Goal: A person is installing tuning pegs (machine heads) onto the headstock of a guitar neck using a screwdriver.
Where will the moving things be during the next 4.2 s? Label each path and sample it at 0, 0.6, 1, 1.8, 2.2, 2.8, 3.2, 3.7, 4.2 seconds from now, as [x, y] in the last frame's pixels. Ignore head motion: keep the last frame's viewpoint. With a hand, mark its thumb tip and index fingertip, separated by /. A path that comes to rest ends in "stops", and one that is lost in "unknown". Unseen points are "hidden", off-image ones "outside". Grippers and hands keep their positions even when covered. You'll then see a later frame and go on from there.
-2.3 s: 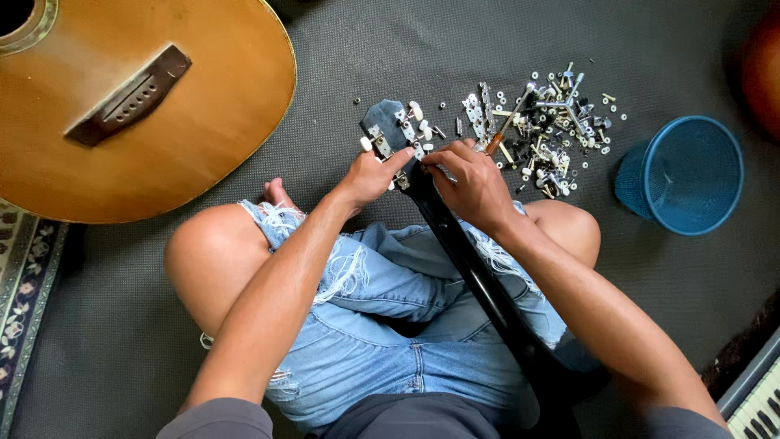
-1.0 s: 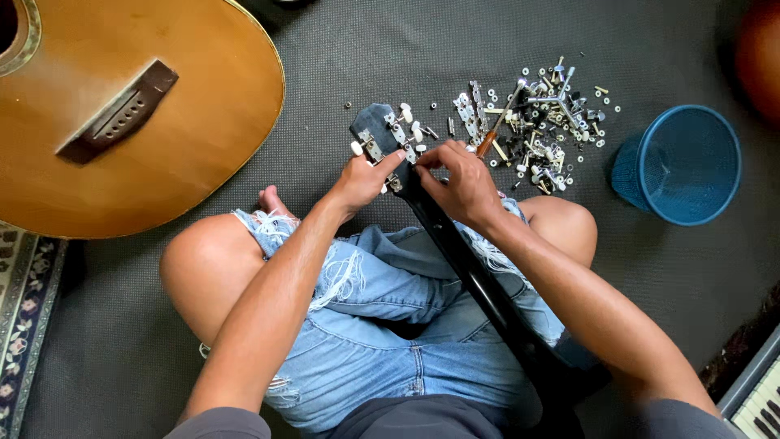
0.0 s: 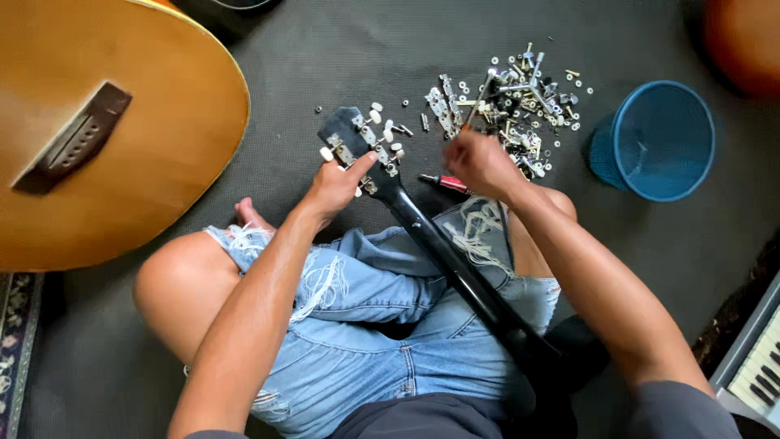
stars-and-stripes screwdriver: hidden [456, 141] [434, 155] [419, 167] [416, 166] [400, 164] stops
right hand: [445, 158]/[445, 149] [454, 156]/[466, 133] [435, 162]/[451, 131] [418, 173]/[431, 153] [417, 173]/[428, 152] [401, 173]/[397, 153] [406, 174]/[399, 160] [408, 177]/[396, 158] [394, 165]/[402, 147]

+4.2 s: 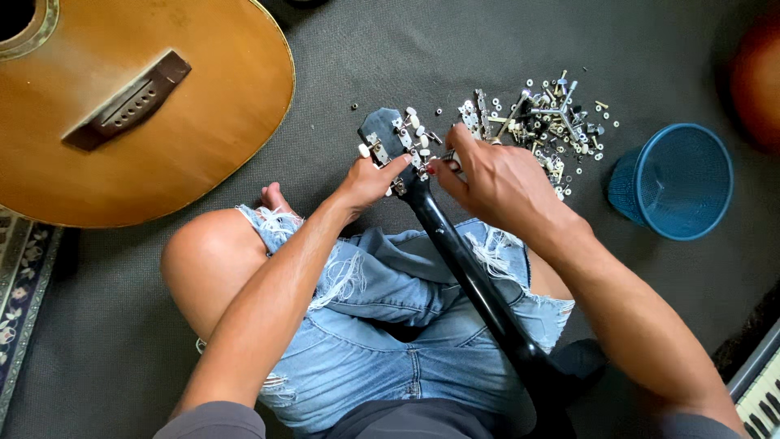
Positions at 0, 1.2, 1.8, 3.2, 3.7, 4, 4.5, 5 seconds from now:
left hand: [415, 158]/[402, 158] [415, 156]/[401, 156] [415, 157]/[401, 158] [415, 159]/[401, 161] [422, 155]/[411, 163] [420, 157]/[410, 173] stops
right hand: [436, 168]/[446, 152] [437, 154]/[454, 153] [439, 160]/[461, 160] [439, 167]/[458, 161] [450, 175]/[463, 154] [451, 181]/[457, 160] [454, 182]/[455, 157] [435, 179]/[458, 169]

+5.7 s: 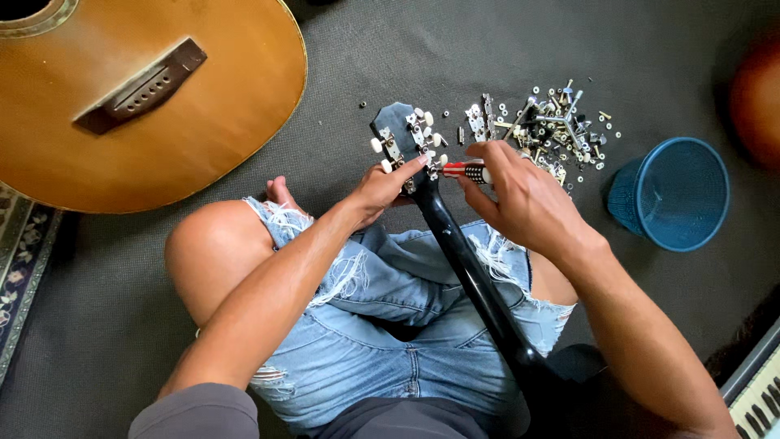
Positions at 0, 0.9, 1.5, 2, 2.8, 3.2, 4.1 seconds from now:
stars-and-stripes screwdriver: [462, 171] [452, 171] [454, 172] [462, 169] [463, 168] [460, 172] [506, 156]
right hand: [464, 181]/[471, 157] [450, 185]/[458, 162] [452, 178]/[462, 165] [453, 164]/[482, 159] [462, 176]/[475, 155] [464, 180]/[468, 159] [487, 175]/[491, 139]

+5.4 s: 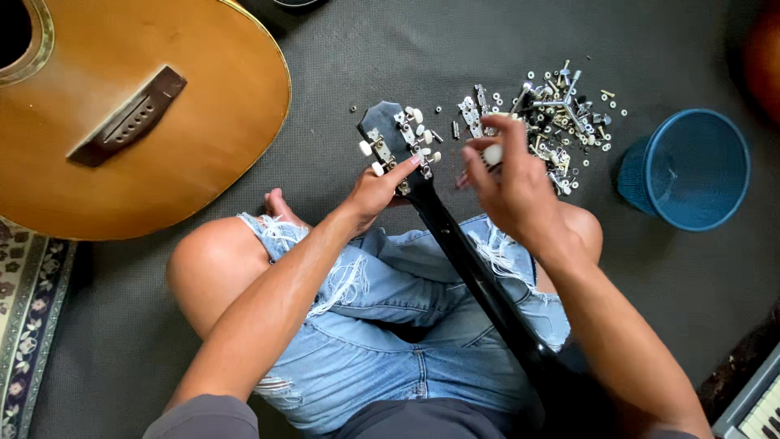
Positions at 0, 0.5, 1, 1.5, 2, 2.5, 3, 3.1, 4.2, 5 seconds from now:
stars-and-stripes screwdriver: [478, 163] [467, 160] [461, 164] [448, 173] stops
right hand: [464, 165]/[477, 130] [474, 146]/[483, 142] [464, 153]/[476, 149] [456, 185]/[452, 162] [449, 174]/[457, 152] [456, 175]/[462, 153] [441, 174]/[461, 158] [443, 178]/[451, 162] [449, 183]/[446, 165] [441, 173]/[462, 166]

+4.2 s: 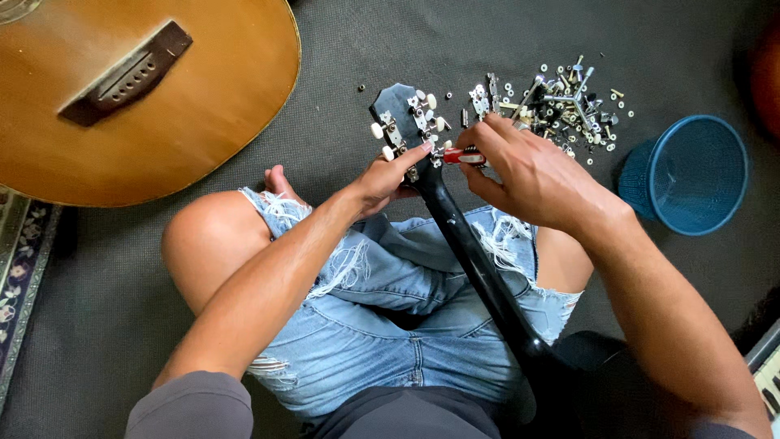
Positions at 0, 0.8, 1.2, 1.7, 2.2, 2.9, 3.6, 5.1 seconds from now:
stars-and-stripes screwdriver: [461, 155] [462, 158] [459, 161] [463, 161] [471, 157] [471, 155] [464, 158] [483, 152]
right hand: [466, 170]/[465, 151] [458, 159]/[480, 154] [449, 162]/[471, 156] [451, 171]/[468, 160] [462, 161]/[481, 153] [470, 164]/[479, 148] [463, 165]/[473, 147] [473, 158]/[481, 130]

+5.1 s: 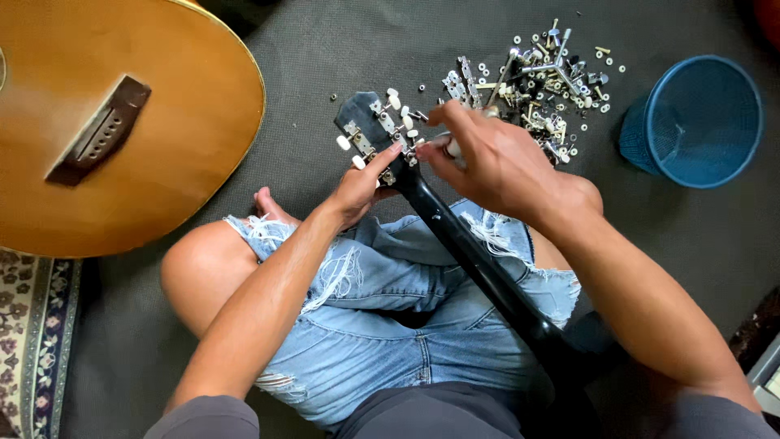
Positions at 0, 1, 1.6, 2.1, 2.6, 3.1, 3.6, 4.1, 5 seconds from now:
stars-and-stripes screwdriver: [439, 145] [431, 156] [425, 159] [430, 154] [427, 156] [430, 153] [440, 146] [437, 156] [433, 156]
right hand: [430, 153]/[434, 123] [417, 160]/[419, 151] [411, 167]/[414, 156] [413, 159]/[417, 153] [412, 163]/[413, 152] [411, 160]/[418, 154] [420, 154]/[424, 146] [420, 166]/[419, 153] [415, 161]/[417, 150]

